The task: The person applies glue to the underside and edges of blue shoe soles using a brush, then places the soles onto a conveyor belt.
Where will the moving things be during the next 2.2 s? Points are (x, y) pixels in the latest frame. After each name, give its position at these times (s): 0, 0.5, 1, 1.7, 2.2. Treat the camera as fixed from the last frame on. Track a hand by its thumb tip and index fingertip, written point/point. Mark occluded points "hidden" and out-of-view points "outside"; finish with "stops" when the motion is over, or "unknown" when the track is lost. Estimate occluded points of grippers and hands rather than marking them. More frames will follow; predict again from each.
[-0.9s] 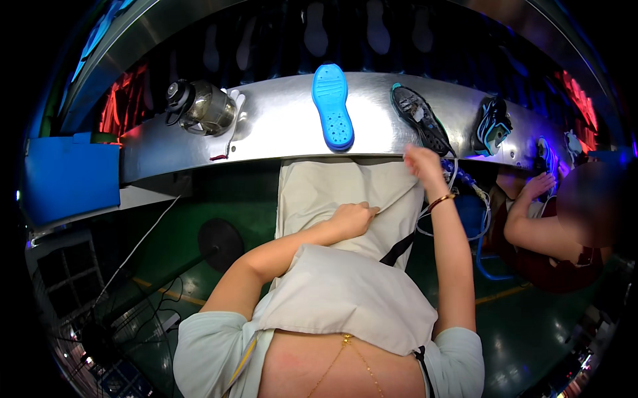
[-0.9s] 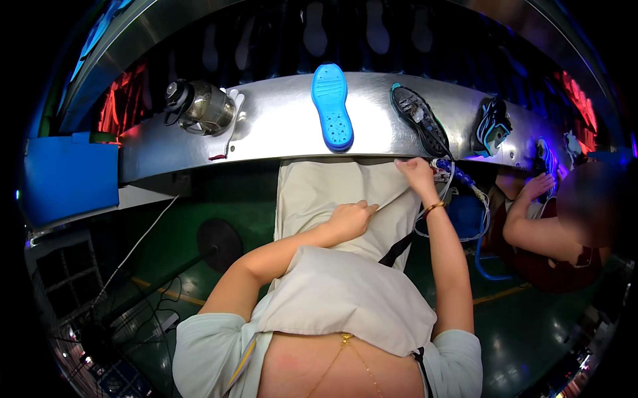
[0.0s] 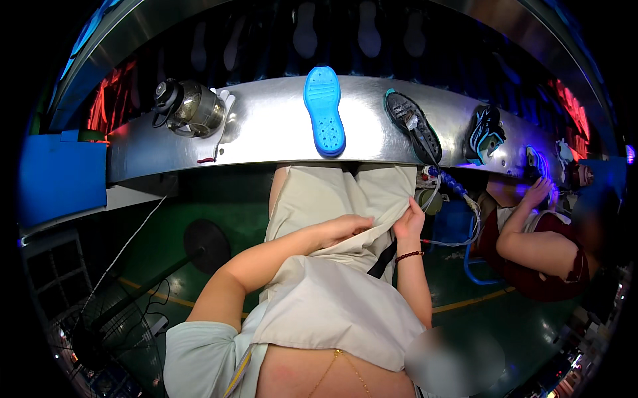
left hand: (370, 222)/(371, 226) (376, 187)/(371, 197) (346, 186)/(348, 185) (345, 191)/(356, 195) (336, 188)/(349, 191)
right hand: (408, 195)/(400, 186) (413, 199)/(402, 186) (397, 200)/(392, 195) (380, 214)/(383, 222) (400, 176)/(414, 172)

